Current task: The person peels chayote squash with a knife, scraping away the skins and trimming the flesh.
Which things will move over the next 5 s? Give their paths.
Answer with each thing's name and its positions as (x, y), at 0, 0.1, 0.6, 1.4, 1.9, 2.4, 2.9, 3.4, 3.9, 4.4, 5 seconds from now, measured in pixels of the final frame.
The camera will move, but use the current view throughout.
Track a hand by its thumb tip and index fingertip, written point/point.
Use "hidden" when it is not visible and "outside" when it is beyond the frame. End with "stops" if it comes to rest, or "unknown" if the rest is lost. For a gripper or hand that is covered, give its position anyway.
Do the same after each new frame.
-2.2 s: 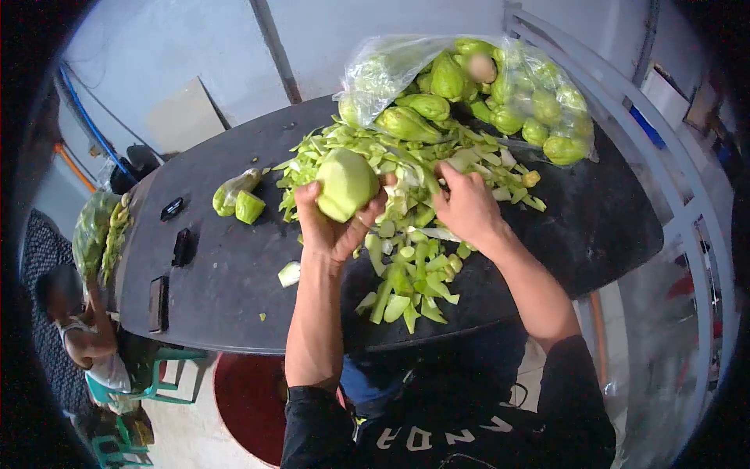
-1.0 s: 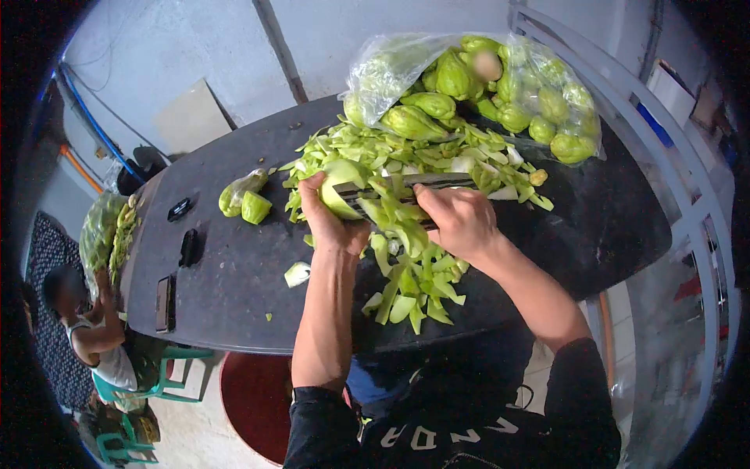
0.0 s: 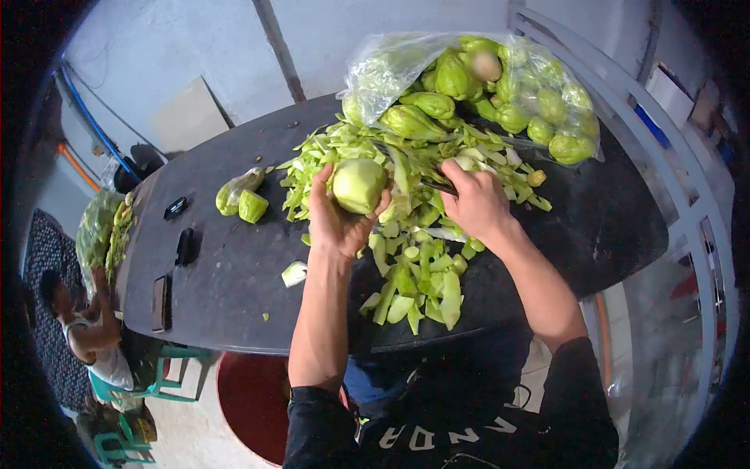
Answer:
cleaver with wooden handle: (420, 178) (412, 178) (401, 195) (417, 177) (398, 199) (424, 172) (458, 147) (461, 149) (465, 145) (445, 130) (454, 133)
peeled pale green chayote: (359, 185) (348, 186) (351, 191) (359, 182) (350, 179) (360, 198) (364, 184) (368, 202) (368, 202) (370, 149) (400, 104)
left hand: (331, 162)/(360, 160) (323, 164)/(352, 161) (329, 166)/(363, 162) (329, 162)/(367, 157) (324, 172)/(359, 159) (331, 178)/(379, 167) (342, 161)/(365, 169) (425, 200)/(459, 162) (384, 186)/(375, 141) (348, 126)/(368, 132) (357, 90)/(389, 86)
right hand: (446, 195)/(444, 173) (436, 196)/(436, 179) (433, 207)/(425, 190) (444, 198)/(441, 178) (436, 207)/(422, 187) (447, 187)/(448, 175) (473, 173)/(480, 159) (466, 179)/(477, 156) (476, 167)/(487, 156) (451, 150)/(458, 160) (455, 151)/(458, 161)

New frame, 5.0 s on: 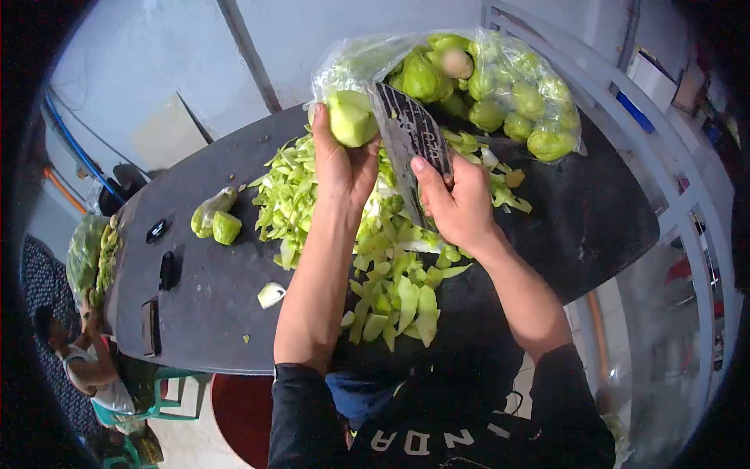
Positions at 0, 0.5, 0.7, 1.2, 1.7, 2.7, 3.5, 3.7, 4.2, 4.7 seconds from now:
cleaver with wooden handle: (414, 143) (419, 145) (428, 140) (415, 155) (423, 157) (404, 200) (474, 136) (438, 147) (391, 189) (396, 191)
peeled pale green chayote: (352, 118) (368, 131) (374, 132) (365, 156) (377, 156) (398, 161) (316, 166) (330, 168) (326, 172) (330, 176)
left hand: (309, 106)/(345, 97) (340, 110)/(354, 103) (353, 114)/(367, 100) (394, 162)/(385, 137) (406, 151)/(392, 134) (355, 130)/(405, 140) (279, 164)/(318, 146) (282, 162)/(325, 142) (295, 178)/(317, 158) (303, 164)/(328, 146)
right hand: (416, 163)/(421, 173) (417, 169)/(420, 173) (427, 166)/(432, 179) (411, 179)/(423, 195) (405, 196)/(420, 160) (396, 186)/(407, 187) (470, 133)/(479, 141) (448, 143)/(452, 155) (406, 181)/(411, 194) (406, 184)/(412, 195)

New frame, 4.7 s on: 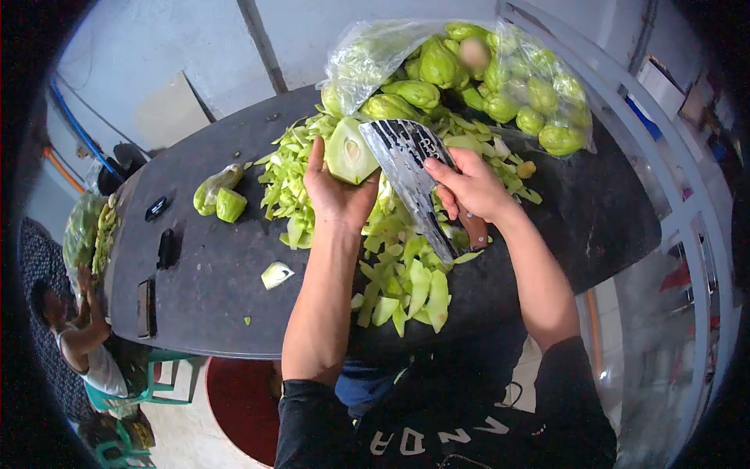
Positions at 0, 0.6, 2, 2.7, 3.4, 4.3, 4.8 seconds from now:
cleaver with wooden handle: (415, 171) (414, 171) (356, 199) (359, 193) (359, 187) (422, 143) (524, 92)
peeled pale green chayote: (350, 151) (353, 153) (317, 160) (338, 158) (357, 158) (369, 161) (226, 235)
left hand: (320, 139)/(347, 122) (327, 135)/(350, 124) (276, 157)/(299, 134) (294, 163)/(321, 131) (314, 153)/(340, 130) (342, 145)/(371, 127) (221, 240)/(217, 220)
right hand: (427, 165)/(431, 177) (422, 164)/(429, 179) (397, 221)/(395, 211) (396, 225)/(399, 215) (397, 221)/(399, 209) (433, 162)/(445, 160) (521, 113)/(525, 123)

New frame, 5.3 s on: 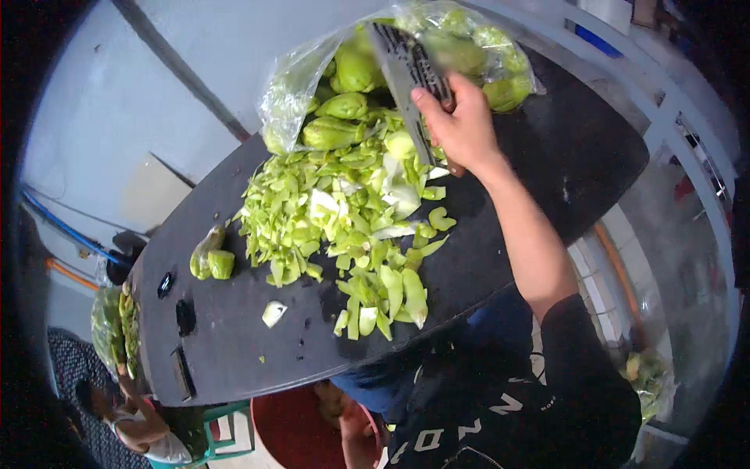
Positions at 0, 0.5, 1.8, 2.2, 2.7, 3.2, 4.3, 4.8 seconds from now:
cleaver with wooden handle: (410, 80) (428, 74) (332, 183) (316, 191) (334, 186) (333, 185) (283, 255) (288, 242)
peeled chayote half: (400, 144) (400, 144) (278, 183) (273, 194) (294, 191) (296, 192) (253, 227) (270, 221)
left hand: (351, 402)/(354, 401) (341, 276)/(347, 253) (241, 192)/(264, 166) (237, 198)/(257, 170) (258, 196)/(275, 164) (260, 198)/(277, 166) (215, 242)/(230, 205) (229, 239)/(247, 206)
right hand: (416, 95)/(428, 97) (435, 88)/(439, 84) (339, 174)/(352, 181) (322, 185)/(333, 191) (340, 182)/(352, 189) (340, 183)/(354, 192) (324, 266)/(317, 259) (326, 257)/(322, 249)

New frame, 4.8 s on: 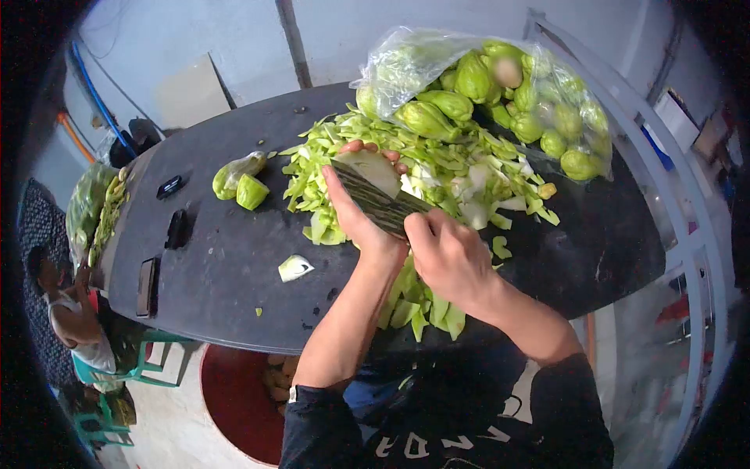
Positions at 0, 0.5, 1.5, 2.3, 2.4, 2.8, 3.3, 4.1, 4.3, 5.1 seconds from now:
cleaver with wooden handle: (382, 204) (401, 185) (455, 175) (448, 184) (446, 185) (444, 187) (451, 182) (453, 171) (454, 171) (478, 157)
peeled chayote half: (369, 174) (381, 168) (374, 162) (373, 166) (374, 167) (389, 175) (391, 176) (413, 184) (419, 179) (379, 168)
left hand: (320, 168)/(357, 145) (359, 160)/(369, 127) (336, 141)/(383, 126) (334, 142)/(379, 128) (335, 144)/(379, 130) (358, 149)/(392, 140) (359, 149)/(397, 137) (390, 160)/(419, 150) (415, 161)/(420, 150) (355, 138)/(378, 140)
right hand: (414, 237)/(419, 228) (428, 220)/(436, 210) (472, 181)/(474, 190) (465, 192)/(469, 200) (463, 193)/(467, 201) (463, 195)/(467, 206) (468, 190)/(473, 200) (465, 186)/(468, 196) (463, 187)/(466, 197) (487, 170)/(490, 180)

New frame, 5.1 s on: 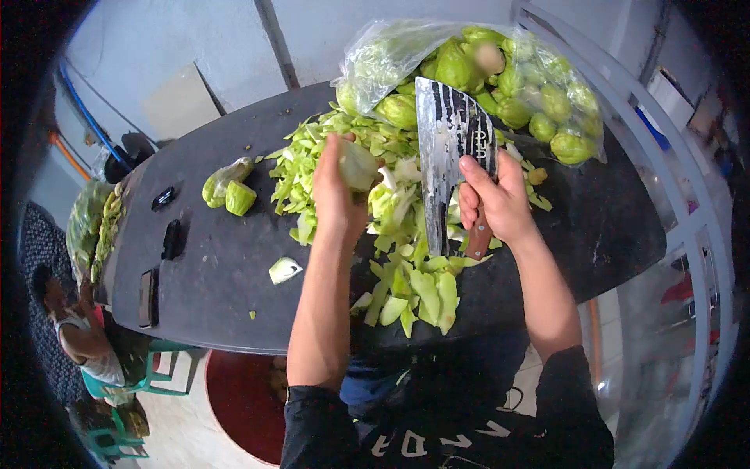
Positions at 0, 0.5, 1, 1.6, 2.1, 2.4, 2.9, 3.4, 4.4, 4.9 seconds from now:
cleaver with wooden handle: (452, 147) (425, 183) (457, 147) (484, 129) (521, 95) (532, 111) (451, 132) (383, 152) (367, 208) (396, 171)
peeled chayote half: (356, 165) (369, 179) (314, 200) hidden hidden hidden hidden hidden hidden hidden
ridged green chayote: (398, 111) (398, 111) (398, 111) (398, 111) (398, 111) (425, 113) (387, 133) (338, 175) (343, 172) (350, 196)
left hand: (328, 138)/(354, 137) (373, 170)/(356, 155) (302, 200)/(298, 177) (271, 369)/(276, 369) (370, 206)/(368, 188) (417, 123)/(411, 92) (403, 152)/(371, 124) (362, 189)/(332, 166) (346, 185)/(336, 162) (375, 199)/(351, 159)
right hand: (462, 159)/(467, 170) (450, 205)/(465, 198) (466, 172)/(479, 167) (493, 144)/(504, 132) (518, 117)/(520, 107) (525, 129)/(535, 120) (481, 176)/(481, 142) (421, 173)/(412, 154) (413, 217)/(388, 193) (433, 183)/(423, 163)

